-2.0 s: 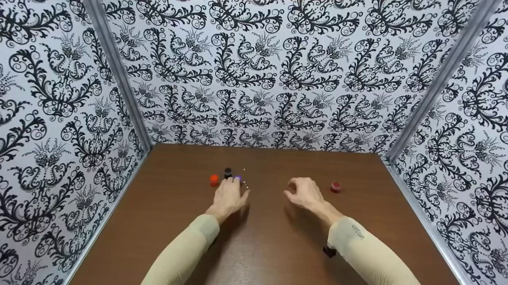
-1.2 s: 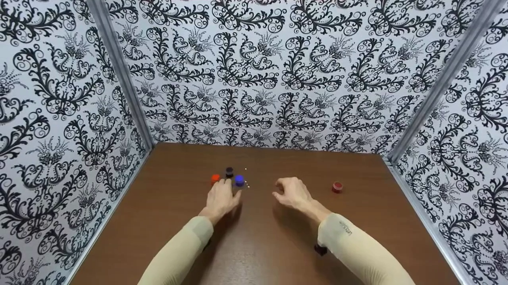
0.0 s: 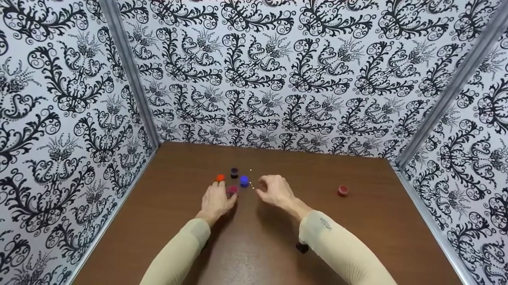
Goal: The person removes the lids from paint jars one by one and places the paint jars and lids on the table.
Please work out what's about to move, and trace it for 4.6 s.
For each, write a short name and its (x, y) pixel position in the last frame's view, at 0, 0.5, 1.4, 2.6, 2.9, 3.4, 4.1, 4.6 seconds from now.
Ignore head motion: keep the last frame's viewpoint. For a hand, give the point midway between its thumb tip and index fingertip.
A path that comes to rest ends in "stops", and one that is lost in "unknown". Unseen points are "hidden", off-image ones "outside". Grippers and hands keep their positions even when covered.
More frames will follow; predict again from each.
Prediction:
small jar of magenta paint: (233, 192) (233, 192) (234, 193) (233, 191) (233, 189) (238, 187) (243, 187) (244, 186)
magenta jar lid: (233, 189) (233, 189) (234, 189) (233, 188) (233, 186) (239, 183) (245, 184) (247, 182)
left hand: (232, 193) (234, 195) (235, 195) (235, 195) (236, 193) (243, 189) (249, 189) (251, 189)
right hand: (259, 189) (251, 189) (244, 191) (244, 187) stops

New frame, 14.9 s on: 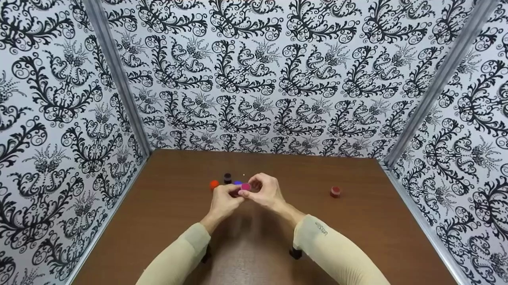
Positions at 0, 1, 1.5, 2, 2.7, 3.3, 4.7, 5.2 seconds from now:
small jar of magenta paint: (241, 189) (241, 190) (239, 188) (239, 189) (239, 190) (239, 189) (237, 189) (230, 188)
left hand: (248, 194) (250, 195) (249, 192) (248, 193) (247, 194) (246, 193) (241, 192) (235, 191)

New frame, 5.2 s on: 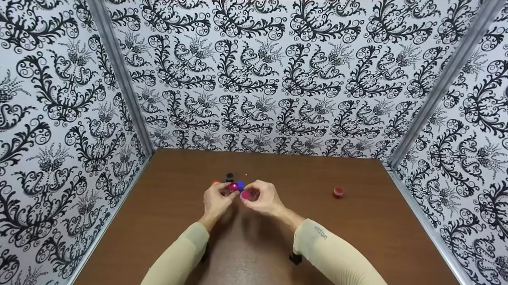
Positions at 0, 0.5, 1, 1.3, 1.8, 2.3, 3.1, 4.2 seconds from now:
small jar of magenta paint: (233, 188) (233, 190) (232, 192) (232, 194) (232, 197) stops
magenta jar lid: (245, 195) (240, 205) (239, 212) (236, 215) (239, 219) stops
left hand: (237, 191) (237, 192) (236, 196) (237, 197) (236, 201) (235, 202) (233, 202) (216, 191)
right hand: (245, 198) (240, 209) (239, 215) (237, 220) (239, 224) (242, 224) (243, 224) (241, 202)

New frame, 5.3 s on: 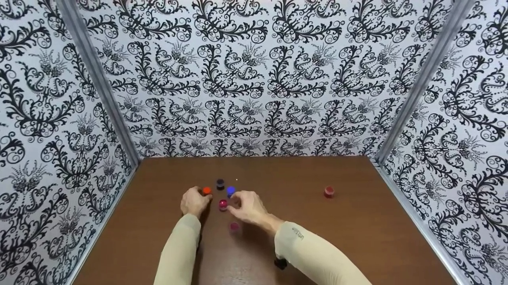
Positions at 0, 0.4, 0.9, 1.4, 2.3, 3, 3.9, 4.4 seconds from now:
paint jar with orange lid: (206, 192) (206, 192) (205, 190) (212, 185) (230, 183) (249, 190) (267, 192) (272, 194)
left hand: (207, 196) (209, 195) (208, 193) (216, 188) (235, 186) (254, 194) (273, 199) (278, 201)
right hand: (231, 206) (231, 205) (231, 203) (230, 197) (235, 185) (249, 192) (266, 195) (270, 197)

